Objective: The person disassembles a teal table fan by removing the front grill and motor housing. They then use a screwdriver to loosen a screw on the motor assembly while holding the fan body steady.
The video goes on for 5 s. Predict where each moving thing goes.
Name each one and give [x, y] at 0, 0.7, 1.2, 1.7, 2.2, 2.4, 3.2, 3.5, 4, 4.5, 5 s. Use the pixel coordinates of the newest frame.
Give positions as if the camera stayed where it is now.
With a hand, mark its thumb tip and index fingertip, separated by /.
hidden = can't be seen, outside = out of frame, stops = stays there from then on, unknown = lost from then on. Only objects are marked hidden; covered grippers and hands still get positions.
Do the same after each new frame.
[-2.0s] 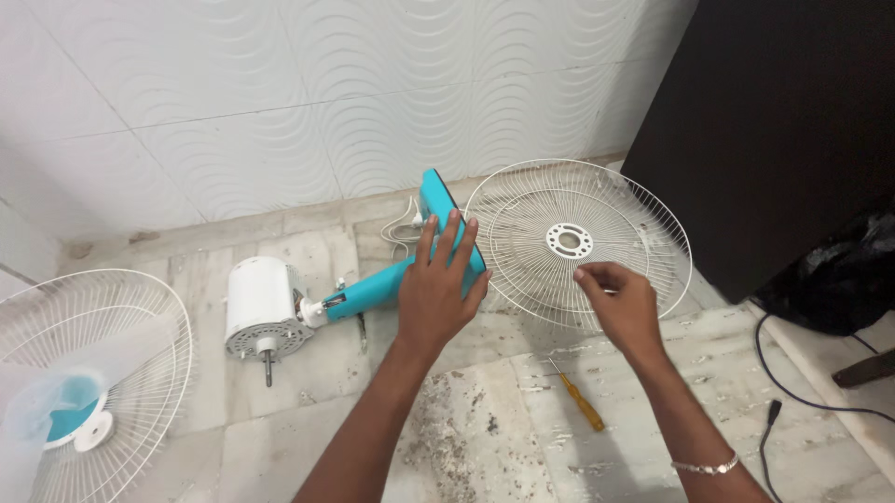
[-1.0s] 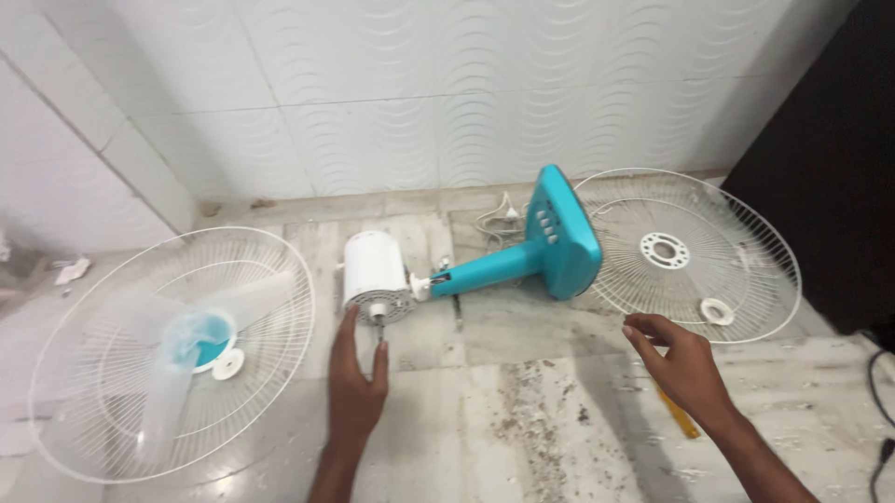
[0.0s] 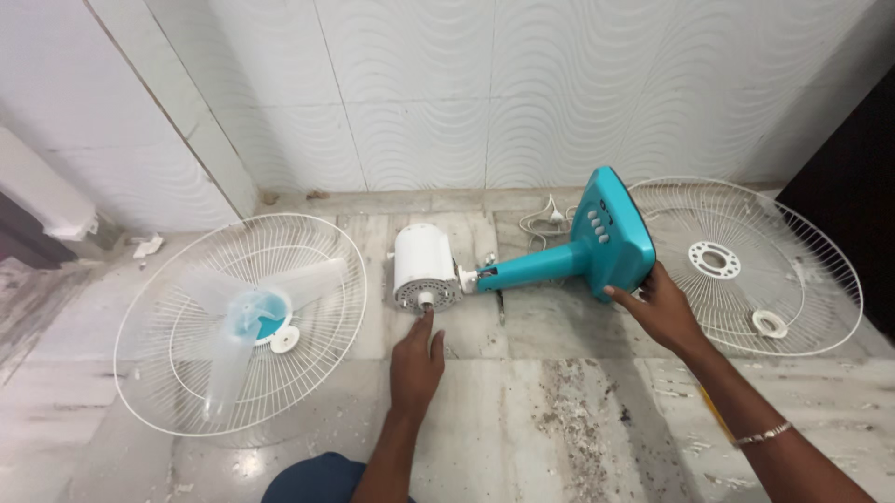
teal table fan body with white motor: [533, 267] [543, 284] [546, 288] [546, 288] [542, 290] [543, 289] [551, 302] [551, 301] [553, 299] [553, 295] [552, 290]
yellow-handled screwdriver: [713, 408] [713, 408] [713, 408] [701, 411] [704, 322] [715, 312] [680, 321] [675, 326] [681, 322] [674, 327] [671, 332]
left hand: [438, 332]/[429, 310] [442, 351]/[441, 335] [422, 346]/[408, 315] [467, 375]/[414, 292] [464, 357]/[421, 292] [463, 363]/[422, 290] [457, 334]/[409, 283] [453, 323]/[402, 283] [452, 328]/[407, 283] [442, 292]/[404, 275] [456, 322]/[389, 272]
right hand: [607, 291]/[633, 257] [627, 305]/[646, 290] [682, 365]/[691, 343] [688, 409]/[699, 400] [685, 326]/[683, 320] [672, 306]/[698, 285] [645, 312]/[671, 294] [642, 316]/[673, 305] [647, 315]/[668, 311] [644, 314]/[670, 299] [639, 325]/[668, 309]

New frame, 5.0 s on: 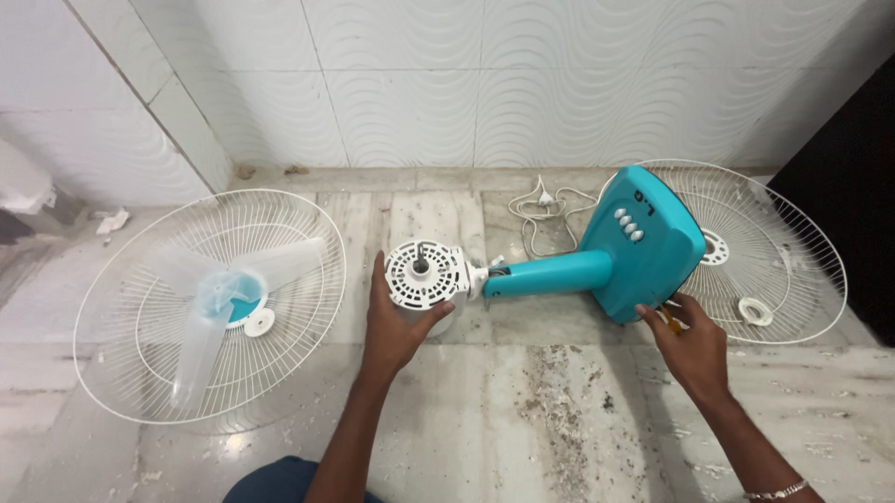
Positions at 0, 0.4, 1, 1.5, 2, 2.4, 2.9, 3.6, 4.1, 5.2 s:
yellow-handled screwdriver: [671, 319] [701, 320] [764, 300] [753, 299] [729, 322] [717, 320] [747, 294] [636, 301] [617, 306] [734, 281]
white wire grill with translucent fan blade: [213, 303] [213, 303] [213, 303] [217, 297] [234, 283] stops
left hand: [450, 308]/[378, 255] [448, 310]/[384, 253] [327, 353]/[312, 336] [340, 319]/[340, 309] [399, 312]/[351, 257] [446, 318]/[388, 254] [457, 333]/[390, 276] [461, 350]/[394, 282] [461, 347]/[402, 276] [464, 355]/[408, 279]
right hand: [639, 311]/[668, 295] [667, 305]/[687, 298] [733, 276]/[724, 284] [719, 279]/[711, 283] [709, 327]/[725, 308] [712, 331]/[716, 321] [720, 298]/[733, 286] [632, 317]/[627, 293] [613, 324]/[615, 295] [689, 267]/[728, 254]

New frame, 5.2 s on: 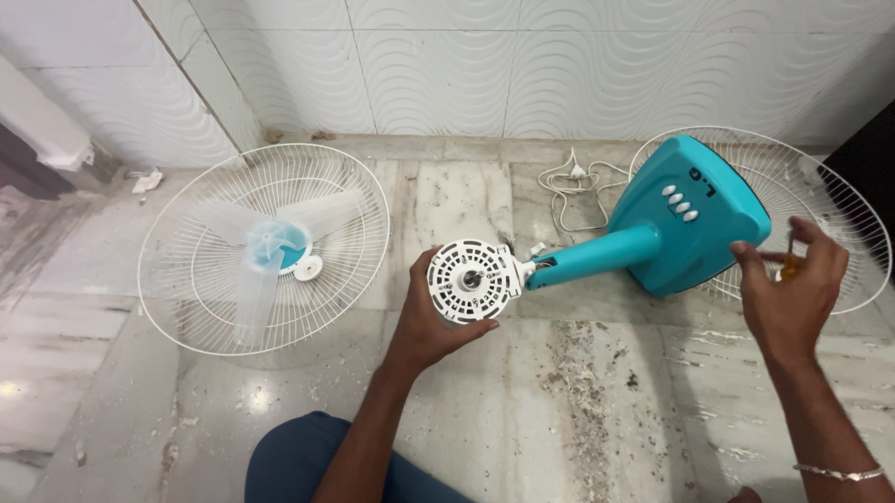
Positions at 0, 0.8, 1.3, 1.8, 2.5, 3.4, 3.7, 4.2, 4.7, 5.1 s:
teal table fan body with white motor: [592, 256] [586, 255] [584, 256] [586, 255] [583, 251] [583, 247] [583, 243] [586, 246] [594, 239] [594, 236]
yellow-handled screwdriver: [789, 264] [741, 310] [742, 308] [748, 306] [772, 292] [615, 273] [638, 284] [643, 273] [640, 238] [593, 274]
left hand: [493, 327]/[438, 247] [483, 327]/[430, 237] [481, 319]/[428, 236] [483, 317]/[433, 237] [479, 316]/[429, 234] [479, 317]/[434, 234] [477, 313]/[430, 235] [477, 312]/[439, 227] [488, 309]/[445, 225] [494, 317]/[448, 233]
right hand: [738, 247]/[782, 235] [700, 286]/[743, 288] [698, 285]/[741, 285] [701, 285]/[740, 286] [752, 269]/[744, 267] [617, 284]/[613, 271] [633, 290]/[633, 278] [643, 280]/[639, 265] [643, 249]/[637, 237] [591, 286]/[584, 258]

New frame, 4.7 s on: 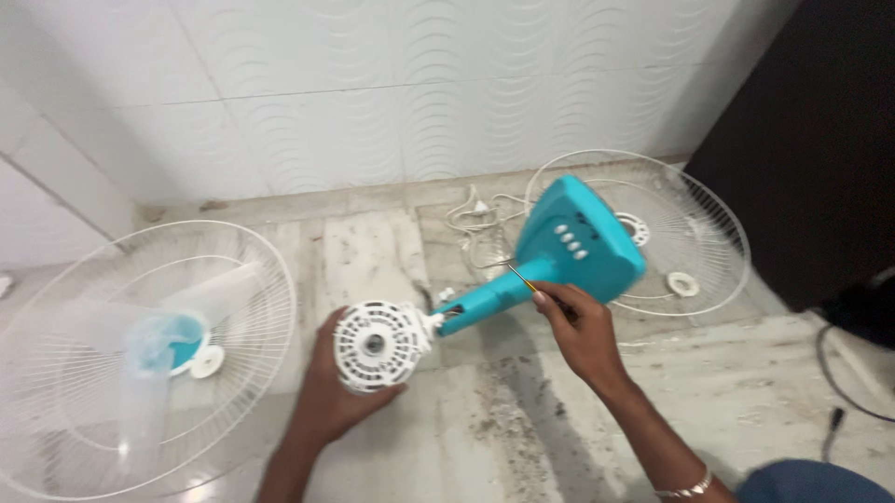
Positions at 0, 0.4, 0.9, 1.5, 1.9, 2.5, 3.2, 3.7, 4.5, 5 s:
yellow-handled screwdriver: [534, 289] [499, 330] [495, 327] [485, 347] [503, 328] [486, 305] [484, 308] [483, 309] [483, 303] [473, 304]
left hand: [400, 387]/[343, 307] [406, 395]/[346, 315] [398, 401]/[337, 317] [387, 394]/[340, 308] [379, 394]/[337, 305] [386, 398]/[331, 310] [398, 393]/[327, 312] [399, 392]/[323, 319] [395, 397]/[327, 314] [397, 394]/[330, 316]
right hand: [538, 300]/[533, 288] [499, 343]/[489, 315] [495, 333]/[493, 321] [479, 356]/[477, 337] [498, 341]/[499, 320] [508, 329]/[476, 298] [491, 332]/[472, 297] [483, 330]/[473, 297] [479, 328]/[473, 293] [468, 315]/[469, 294]

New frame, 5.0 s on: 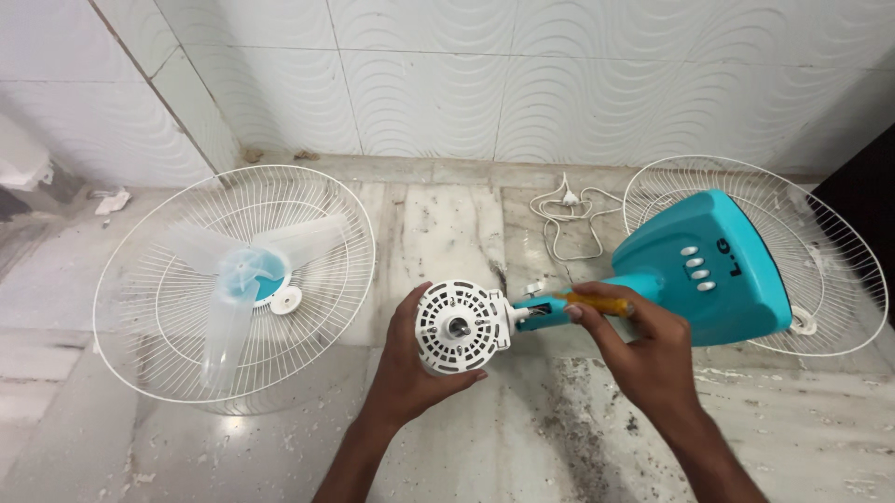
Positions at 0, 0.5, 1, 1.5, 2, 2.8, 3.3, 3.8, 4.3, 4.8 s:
yellow-handled screwdriver: [583, 300] [532, 326] [531, 330] [528, 333] [515, 334] [515, 336] [524, 344] [511, 341] [512, 339] [502, 336]
left hand: [480, 378]/[423, 286] [479, 380]/[419, 285] [479, 381]/[423, 286] [482, 383]/[423, 290] [483, 401]/[423, 288] [482, 379]/[422, 290] [484, 381]/[419, 293] [489, 396]/[424, 289] [486, 378]/[427, 292] [485, 381]/[425, 293]
right hand: [576, 311]/[579, 288] [531, 336]/[538, 313] [526, 340]/[534, 316] [522, 345]/[531, 321] [507, 348]/[519, 326] [509, 341]/[522, 334] [520, 352]/[530, 335] [501, 352]/[514, 336] [507, 351]/[520, 336] [531, 357]/[515, 346]

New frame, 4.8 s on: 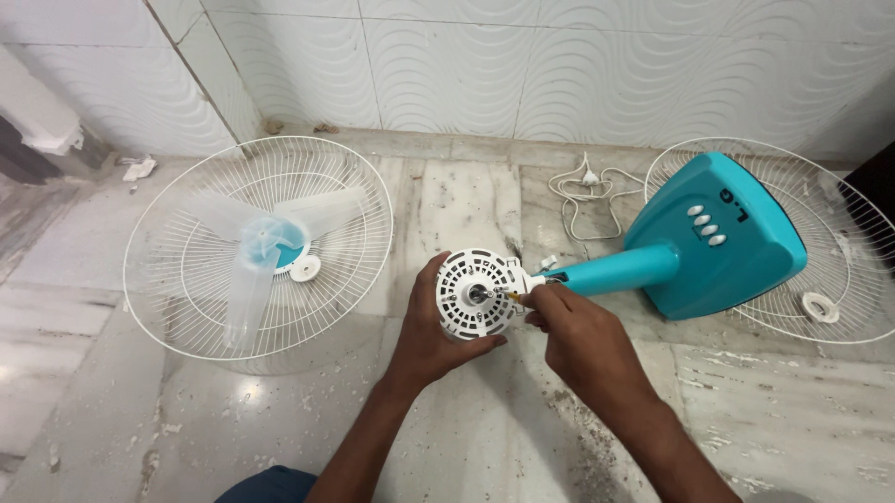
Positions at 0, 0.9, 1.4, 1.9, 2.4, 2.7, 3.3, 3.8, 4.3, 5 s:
yellow-handled screwdriver: [519, 298] [561, 292] [548, 305] [537, 308] [538, 305] [523, 296] [526, 297] [572, 289] stops
right hand: [547, 319]/[532, 307] [557, 295]/[559, 282] [543, 307]/[544, 298] [527, 315]/[535, 296] [532, 311]/[535, 296] [514, 307]/[523, 294] [557, 314]/[539, 292] [568, 295]/[569, 281] [571, 291]/[567, 284] [570, 294]/[572, 279]

